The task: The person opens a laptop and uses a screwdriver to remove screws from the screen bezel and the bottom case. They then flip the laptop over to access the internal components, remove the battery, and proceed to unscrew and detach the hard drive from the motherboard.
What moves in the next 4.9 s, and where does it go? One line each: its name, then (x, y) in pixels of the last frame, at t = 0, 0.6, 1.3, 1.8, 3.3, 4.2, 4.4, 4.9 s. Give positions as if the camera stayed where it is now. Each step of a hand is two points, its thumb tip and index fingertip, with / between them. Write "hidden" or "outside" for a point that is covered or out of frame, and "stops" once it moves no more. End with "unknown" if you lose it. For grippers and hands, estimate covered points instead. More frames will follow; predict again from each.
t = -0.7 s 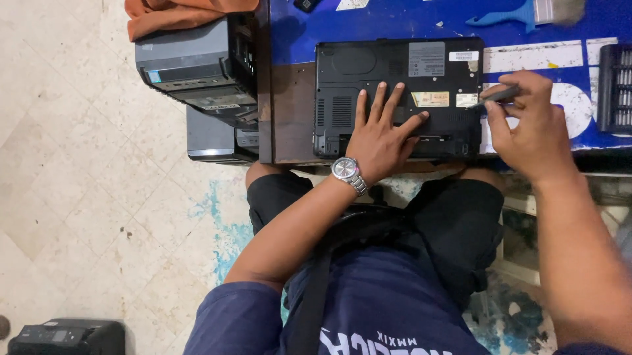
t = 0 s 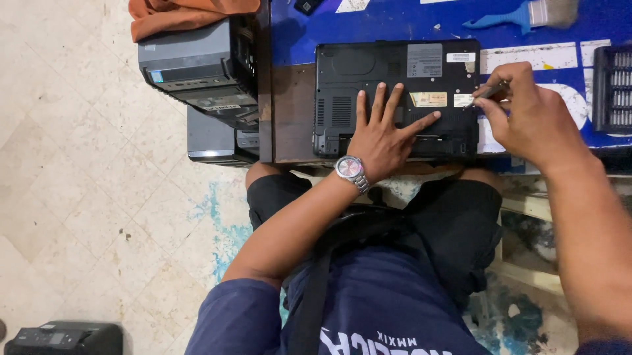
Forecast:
dark gray precision screwdriver: (493, 91) (489, 92) (479, 101) hidden hidden (481, 109) (479, 107) (474, 103)
left hand: (417, 140)/(437, 110) (433, 154)/(452, 109) (452, 159)/(469, 116) (444, 159)/(470, 115) (447, 159)/(471, 117) (446, 162)/(468, 117) (446, 160)/(471, 115) (432, 156)/(450, 115)
right hand: (483, 109)/(497, 80) (478, 102)/(499, 87) (507, 99)/(485, 86) (495, 100)/(494, 96) (496, 103)/(479, 77) (478, 119)/(479, 75) (493, 106)/(481, 91) (496, 100)/(489, 102)

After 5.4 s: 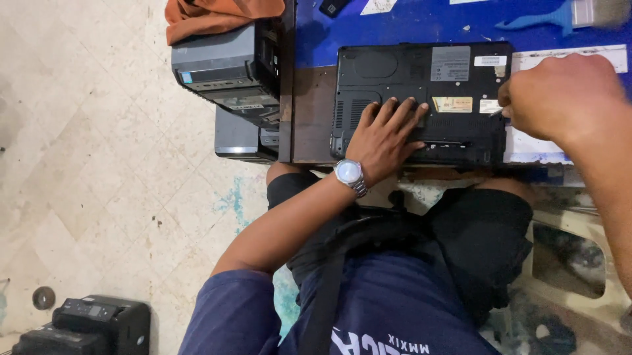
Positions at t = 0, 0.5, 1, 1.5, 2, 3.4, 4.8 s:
dark gray precision screwdriver: (502, 110) (500, 85) (440, 84) (437, 83) (430, 81) hidden hidden
right hand: (512, 111)/(509, 106) (501, 88)/(514, 78) (444, 85)/(441, 74) (441, 84)/(438, 76) (430, 80)/(445, 73) (418, 55)/(418, 68) (439, 72)/(428, 73)

